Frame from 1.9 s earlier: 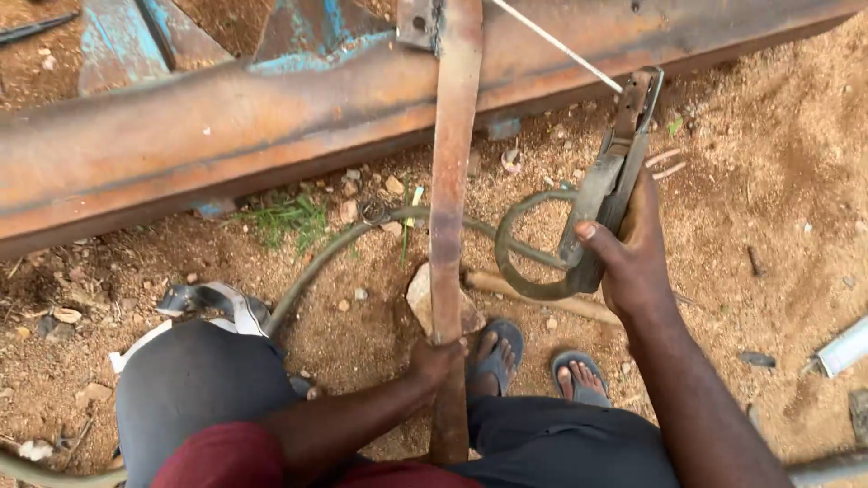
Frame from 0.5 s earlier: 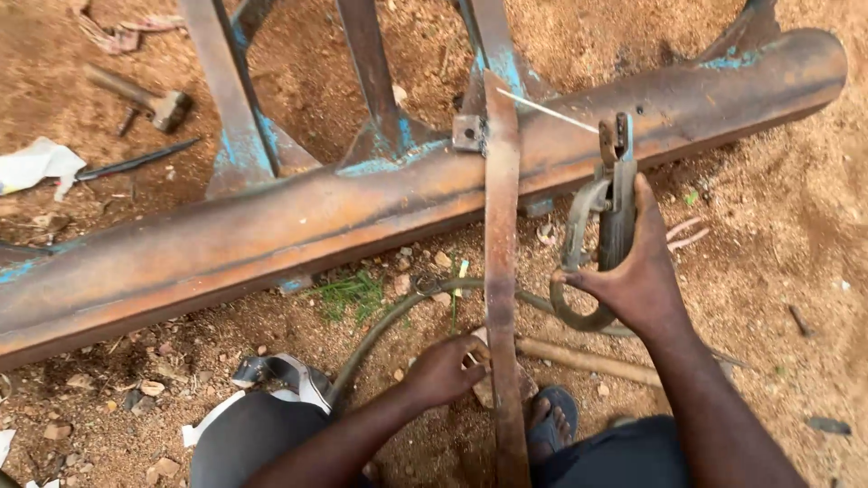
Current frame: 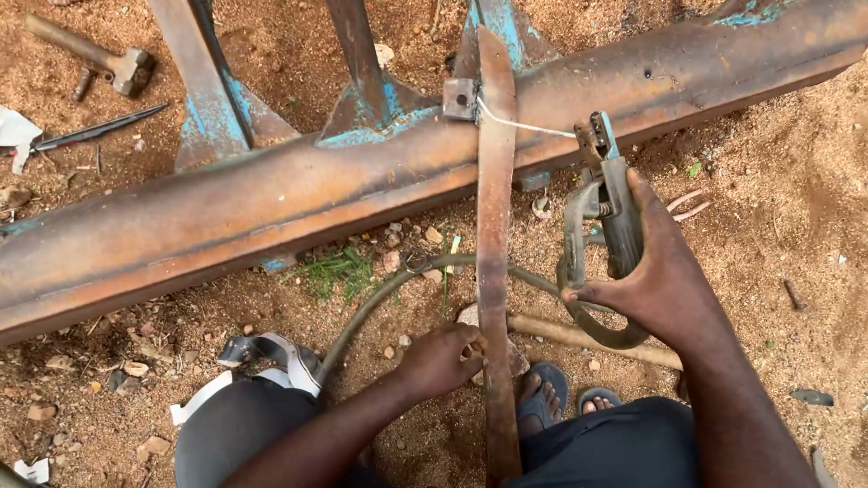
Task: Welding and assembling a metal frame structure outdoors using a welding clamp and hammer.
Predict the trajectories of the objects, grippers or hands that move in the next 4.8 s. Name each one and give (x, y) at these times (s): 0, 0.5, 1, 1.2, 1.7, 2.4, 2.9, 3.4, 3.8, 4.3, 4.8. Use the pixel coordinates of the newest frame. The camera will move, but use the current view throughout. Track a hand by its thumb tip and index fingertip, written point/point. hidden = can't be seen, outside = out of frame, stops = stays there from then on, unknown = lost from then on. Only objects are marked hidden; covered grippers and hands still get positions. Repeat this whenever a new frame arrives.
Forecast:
welding electrode holder clamp with cable: (614, 210) (622, 212) (634, 207) (618, 221) (618, 215) (553, 241) (510, 242) (577, 204) (516, 276) (518, 266) (509, 256)
thin white welding rod: (522, 126) (528, 138) (539, 130) (520, 143) (510, 141) (446, 201) (411, 196) (445, 223) (383, 269) (398, 256) (374, 249)
left hand: (481, 363)/(479, 347) (489, 369)/(487, 342) (489, 377)/(485, 347) (494, 384)/(490, 359) (497, 390)/(494, 360) (498, 381)/(497, 344) (490, 347)/(489, 324) (440, 263)/(428, 241) (407, 270)/(411, 262) (393, 266)/(395, 246) (378, 256)/(385, 233)
right hand: (563, 293)/(646, 168) (576, 291)/(656, 173) (581, 284)/(663, 173) (584, 282)/(650, 180) (612, 257)/(641, 180) (562, 287)/(573, 213) (536, 289)/(535, 210) (578, 238)/(557, 204) (526, 337)/(520, 242) (532, 334)/(520, 226) (517, 330)/(513, 223)

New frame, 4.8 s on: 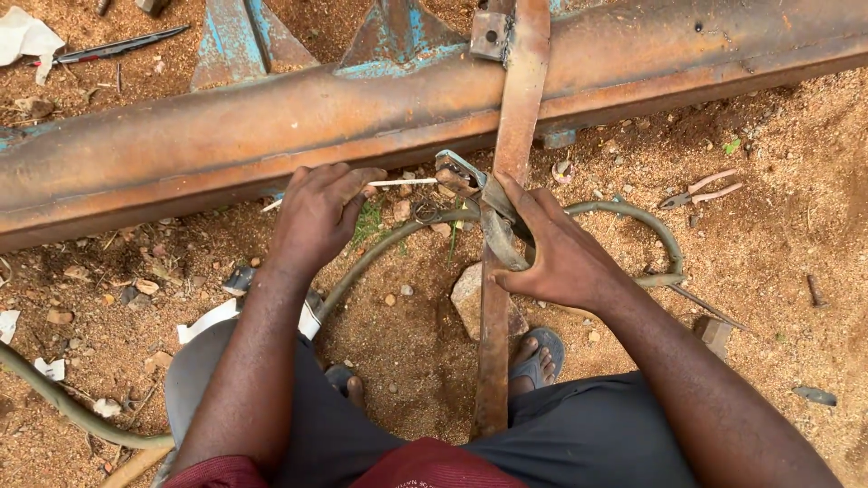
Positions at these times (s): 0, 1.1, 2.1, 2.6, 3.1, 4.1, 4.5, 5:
welding electrode holder clamp with cable: (499, 206) (567, 185) (589, 182) (543, 220) (655, 160) (654, 162) (647, 174) (637, 181)
thin white welding rod: (361, 184) (464, 103) (474, 68) (423, 151) (581, 45) (575, 53) (566, 63) (564, 68)
left hand: (366, 195)/(376, 171) (423, 220)/(430, 210) (437, 256)/(442, 241) (439, 329)/(444, 303) (443, 317)/(444, 292) (442, 321)/(445, 292) stops
right hand: (498, 282)/(508, 172) (533, 232)/(589, 153) (546, 237)/(608, 153) (516, 271)/(554, 192) (608, 179)/(647, 165) (601, 195)/(647, 178) (600, 199)/(643, 185) (592, 206)/(631, 193)

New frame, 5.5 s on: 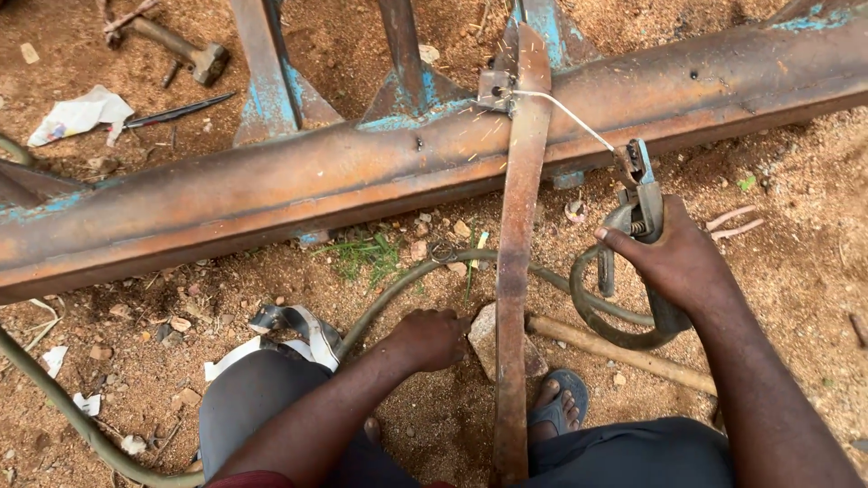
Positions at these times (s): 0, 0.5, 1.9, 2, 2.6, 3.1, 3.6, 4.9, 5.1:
welding electrode holder clamp with cable: (646, 211) (650, 193) (633, 188) (632, 189) (632, 191) (633, 189) (628, 191) stops
thin white welding rod: (568, 113) (576, 97) (567, 99) stops
left hand: (463, 357)/(466, 323) (467, 353)/(467, 325) (459, 354)/(463, 323) (459, 354)/(463, 324) (461, 357)/(466, 326) (482, 351)/(485, 322) (564, 251)/(565, 227) (571, 278)/(570, 223) (571, 277)/(569, 221)
right hand: (601, 234)/(644, 221) (602, 238)/(660, 201) (589, 228)/(644, 197) (588, 227)/(643, 195) (587, 230)/(652, 182) (589, 227)/(642, 200) (584, 228)/(634, 193) stops

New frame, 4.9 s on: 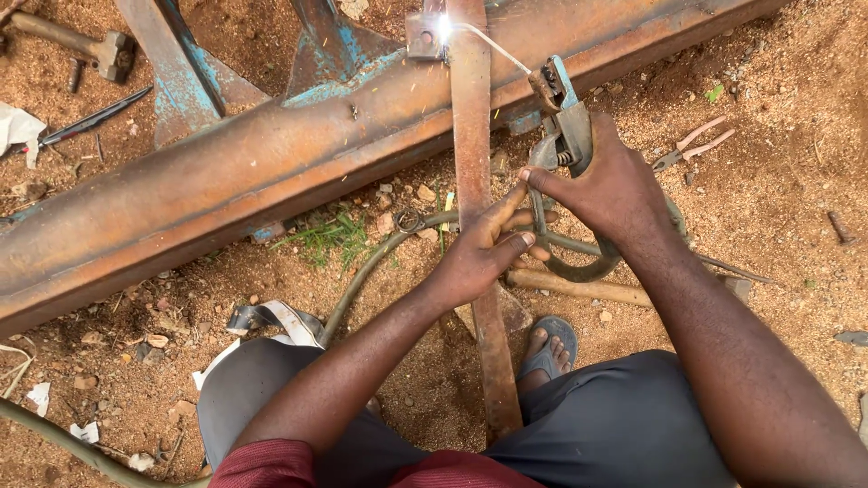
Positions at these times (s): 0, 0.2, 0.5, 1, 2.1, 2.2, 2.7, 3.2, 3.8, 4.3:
thin white welding rod: (492, 43) (493, 45) (492, 43) (489, 42) (493, 47) (493, 47) (491, 47) (487, 46) (509, 20) outside
left hand: (527, 238)/(520, 178) (526, 238)/(518, 176) (525, 239)/(519, 177) (524, 237)/(516, 176) (523, 238)/(513, 171) (523, 237)/(511, 172) (523, 238)/(512, 169) (518, 236)/(512, 169) (525, 230)/(516, 166) (527, 191)/(542, 185)
right hand: (529, 179)/(582, 136) (529, 180)/(584, 133) (528, 178)/(580, 137) (525, 176)/(578, 135) (522, 175)/(574, 134) (520, 174)/(573, 137) (521, 174)/(571, 136) (518, 174)/(569, 134) (522, 167)/(577, 123) (552, 169)/(573, 125)

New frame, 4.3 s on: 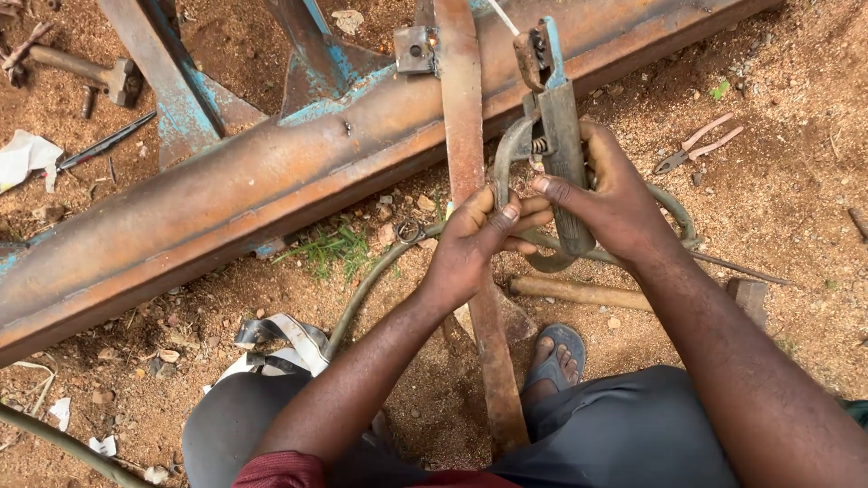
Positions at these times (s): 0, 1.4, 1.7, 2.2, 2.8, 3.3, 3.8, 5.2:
welding electrode holder clamp with cable: (557, 133) (503, 188) (506, 188) (506, 188) (507, 189) (505, 187) (496, 189) (491, 189)
thin white welding rod: (502, 15) (458, 62) (459, 62) (459, 62) (462, 64) (458, 64) (453, 67) (447, 72)
left hand: (511, 207)/(527, 199) (438, 231)/(482, 231) (441, 230)/(485, 230) (440, 227)/(486, 230) (441, 229)/(482, 222) (440, 227)/(485, 228) (442, 229)/(469, 215) (444, 227)/(466, 221)
right hand: (533, 185)/(556, 138) (506, 215)/(481, 227) (511, 216)/(485, 226) (512, 216)/(486, 226) (513, 217)/(489, 226) (511, 217)/(487, 226) (496, 217)/(482, 234) (491, 216)/(478, 234)

